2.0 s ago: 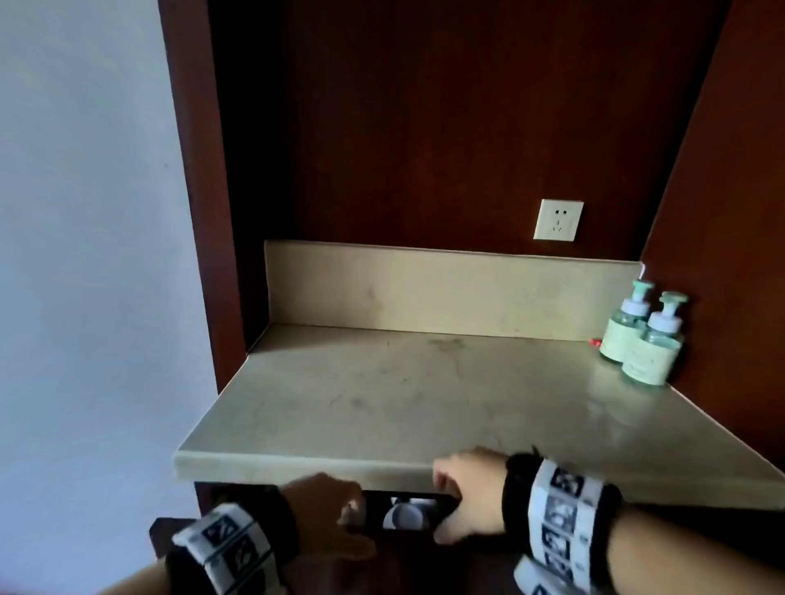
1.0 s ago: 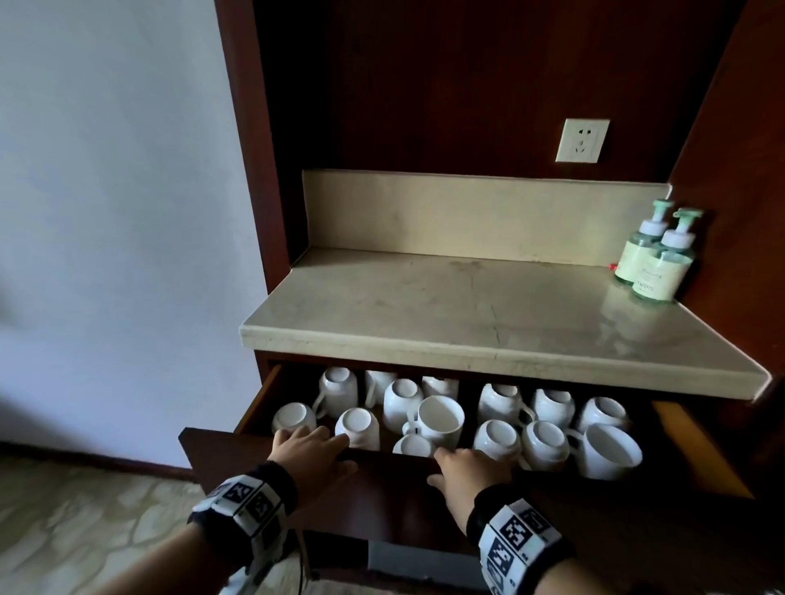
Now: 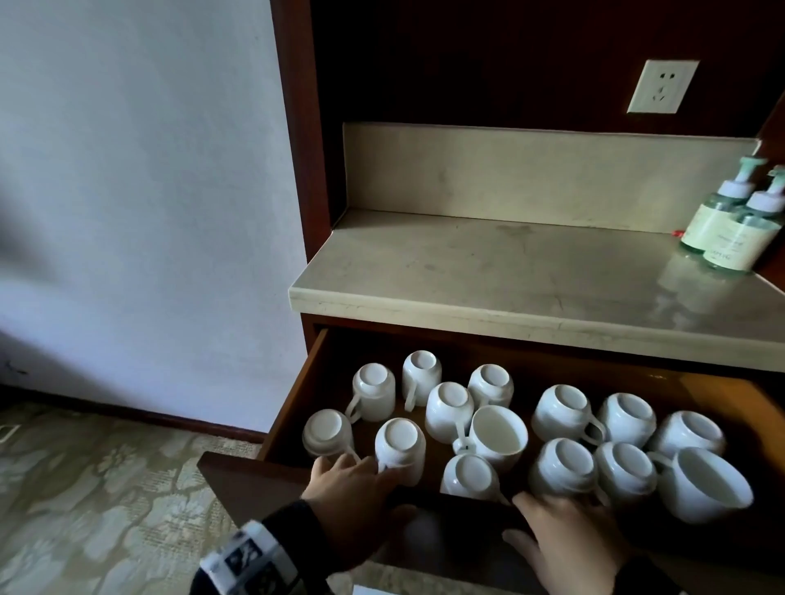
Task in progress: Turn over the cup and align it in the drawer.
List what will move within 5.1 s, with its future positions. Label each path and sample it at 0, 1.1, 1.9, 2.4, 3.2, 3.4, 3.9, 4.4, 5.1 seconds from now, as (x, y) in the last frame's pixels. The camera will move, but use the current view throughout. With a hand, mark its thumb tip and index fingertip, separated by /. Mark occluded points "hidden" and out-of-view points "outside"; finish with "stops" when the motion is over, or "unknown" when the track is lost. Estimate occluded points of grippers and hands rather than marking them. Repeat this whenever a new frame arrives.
dark wooden drawer: (509, 466) (492, 466) stops
white ceramic cup: (328, 437) (334, 439) (340, 391) (347, 331) (320, 425) (323, 423) stops
white ceramic cup: (374, 391) (374, 391) (374, 391) (374, 391) (374, 391) (374, 391) (376, 389) (380, 386) (366, 325)
left hand: (419, 499)/(409, 473) (333, 438)/(347, 417) (347, 389)/(343, 354) (333, 357)/(335, 310) (304, 369)/(303, 362) (324, 361)/(322, 354) (387, 399)/(392, 358) (382, 400)/(388, 380) (369, 337)/(366, 324)
right hand: outside/(535, 574) (393, 381)/(417, 374) (381, 357)/(396, 352) (350, 319)/(351, 320) (305, 443)/(317, 392) (306, 439)/(327, 392) (415, 405)/(434, 391) (418, 398)/(433, 391) (372, 336)/(376, 311)

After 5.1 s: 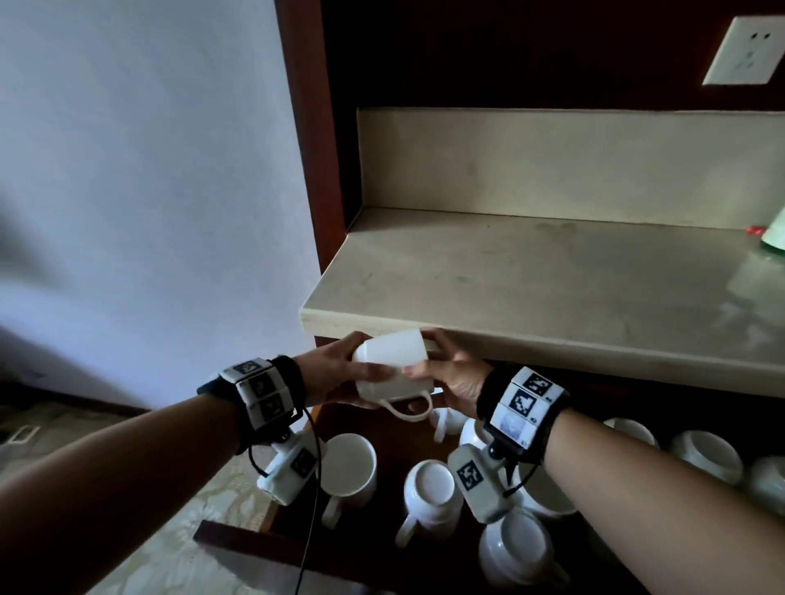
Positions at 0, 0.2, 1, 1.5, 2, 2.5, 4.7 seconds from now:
white ceramic cup: (394, 366) (393, 396) (375, 409) (402, 414) stops
white ceramic cup: (433, 496) (433, 496) (433, 496) (433, 496) (436, 504) (472, 381) (424, 491)
left hand: (398, 382)/(391, 353) (375, 399)/(367, 367) (364, 418)/(354, 403) (415, 474)/(428, 430) (421, 526)/(476, 472) (459, 413)/(455, 342) (457, 426)/(472, 384)
right hand: (399, 375)/(402, 337) (385, 414)/(398, 360) (377, 436)/(377, 376) (423, 423)/(435, 380) (481, 420)/(497, 396) (492, 380)/(457, 368) (531, 461)/(550, 447)

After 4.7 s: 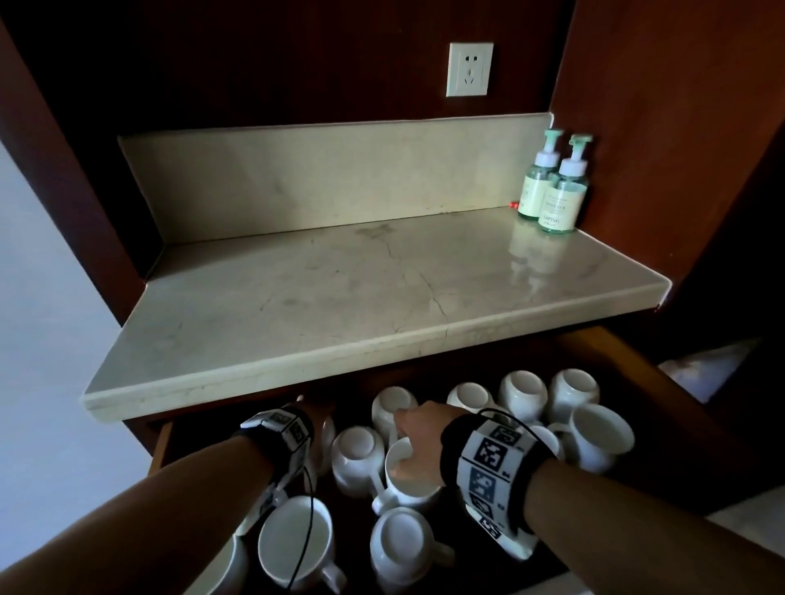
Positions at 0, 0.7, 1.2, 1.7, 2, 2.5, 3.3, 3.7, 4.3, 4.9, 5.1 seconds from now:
white ceramic cup: (320, 444) (320, 432) (309, 414) (304, 424) (298, 433) stops
white ceramic cup: (357, 460) (357, 460) (357, 460) (357, 460) (357, 460) (357, 460) (357, 460) (362, 464) (366, 422) (355, 428) (351, 434)
left hand: (324, 453)/(331, 403) (318, 454)/(317, 397) (320, 452)/(300, 389) (292, 472)/(282, 405) (253, 494)/(248, 475) (250, 509)/(237, 483) (290, 462)/(288, 443) (360, 485)/(377, 440) (357, 459)/(360, 383) (319, 459)/(300, 421) (302, 471)/(283, 442)
right hand: (388, 462)/(403, 440) (358, 473)/(369, 443) (348, 435)/(361, 402) (295, 440)/(306, 389) (292, 461)/(297, 402) (289, 460)/(296, 408) (304, 462)/(320, 426) (393, 428)/(419, 408) (388, 401)/(399, 388) (335, 449)/(347, 397) (332, 457)/(338, 403)

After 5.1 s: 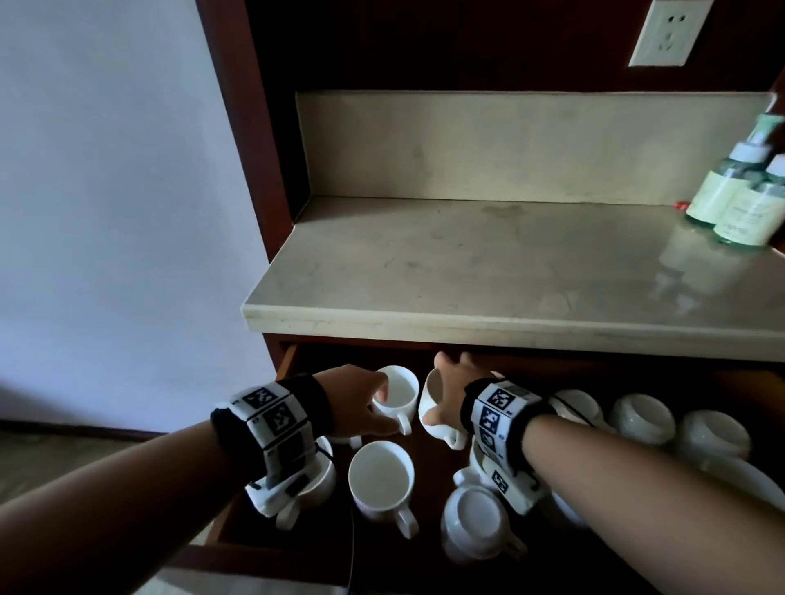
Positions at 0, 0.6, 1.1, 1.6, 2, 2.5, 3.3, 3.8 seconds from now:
white ceramic cup: (442, 404) (433, 420) (446, 414) stops
white ceramic cup: (490, 393) (490, 393) (490, 393) (497, 402) (501, 399) (513, 399) (543, 377) (534, 393)
left hand: (400, 420)/(385, 390) (391, 446)/(378, 420) (450, 424)/(448, 382) (521, 406)/(518, 367) (524, 412)/(518, 390) (534, 387)/(480, 363) (539, 367)/(520, 359) (497, 422)/(493, 413)
right hand: (424, 418)/(438, 371) (421, 433)/(432, 382) (466, 397)/(492, 381) (593, 412)/(619, 414) (595, 404)/(618, 408) (553, 399)/(570, 405) (545, 362)/(548, 376) (534, 420)/(534, 354)

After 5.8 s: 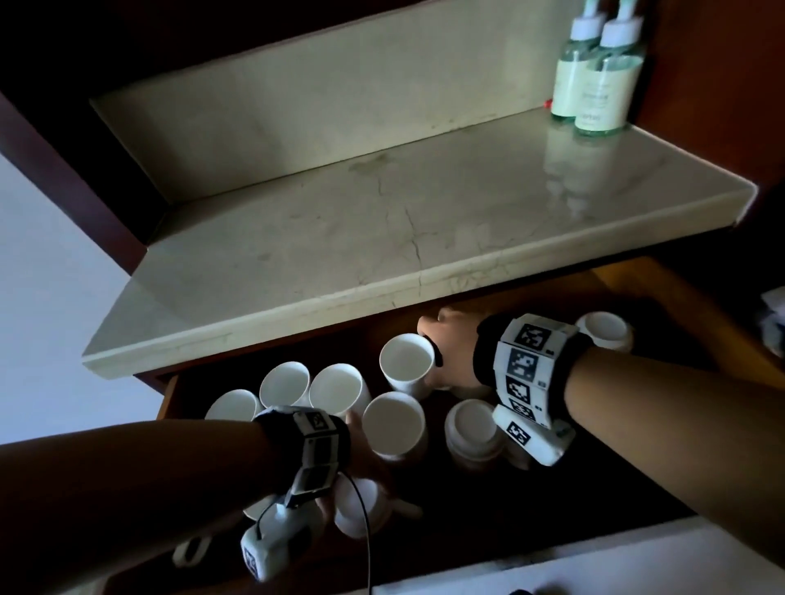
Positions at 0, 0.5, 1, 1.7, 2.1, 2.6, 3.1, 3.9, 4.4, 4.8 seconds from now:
white ceramic cup: (362, 507) (358, 499) (353, 492) (297, 344) (316, 432) (334, 474) (336, 484) hidden hidden hidden
white ceramic cup: (456, 371) (456, 371) (456, 371) (456, 371) (456, 371) (456, 371) (456, 371) (480, 368) (496, 363) (521, 336)
right hand: (423, 388)/(432, 346) (427, 384)/(438, 343) (425, 392)/(425, 343) (314, 303)/(295, 347) (292, 467)/(297, 399) (331, 502)/(306, 426) (332, 531)/(322, 445) (530, 366)/(538, 340) (550, 356)/(545, 329) (522, 315)/(543, 321)

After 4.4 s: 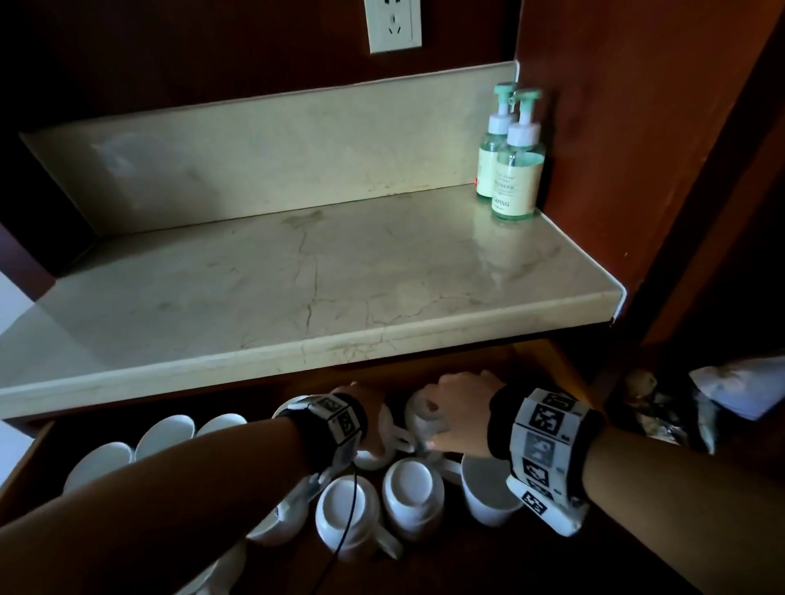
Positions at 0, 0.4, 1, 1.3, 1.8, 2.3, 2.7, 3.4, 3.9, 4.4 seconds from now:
white ceramic cup: (375, 439) (373, 423) (337, 413) (347, 425) stops
white ceramic cup: (348, 516) (348, 516) (348, 516) (348, 516) (348, 516) (348, 516) (355, 519) (307, 410) (318, 467) (326, 505)
left hand: (384, 452)/(379, 425) (384, 452)/(364, 374) (314, 462)/(310, 387) (276, 483)/(272, 434) (265, 523)/(266, 469) (318, 536)/(348, 448) (334, 561)/(377, 472) (301, 479)/(285, 372) (270, 459)/(271, 415) (262, 471)/(265, 436)
right hand: (424, 438)/(429, 406) (401, 393)/(422, 400) (343, 433)/(357, 364) (353, 451)/(360, 383) (357, 445)/(354, 368) (351, 443)/(360, 374) (382, 430)/(394, 376) (304, 371)/(301, 409) (298, 488)/(320, 431) (311, 536)/(321, 462)

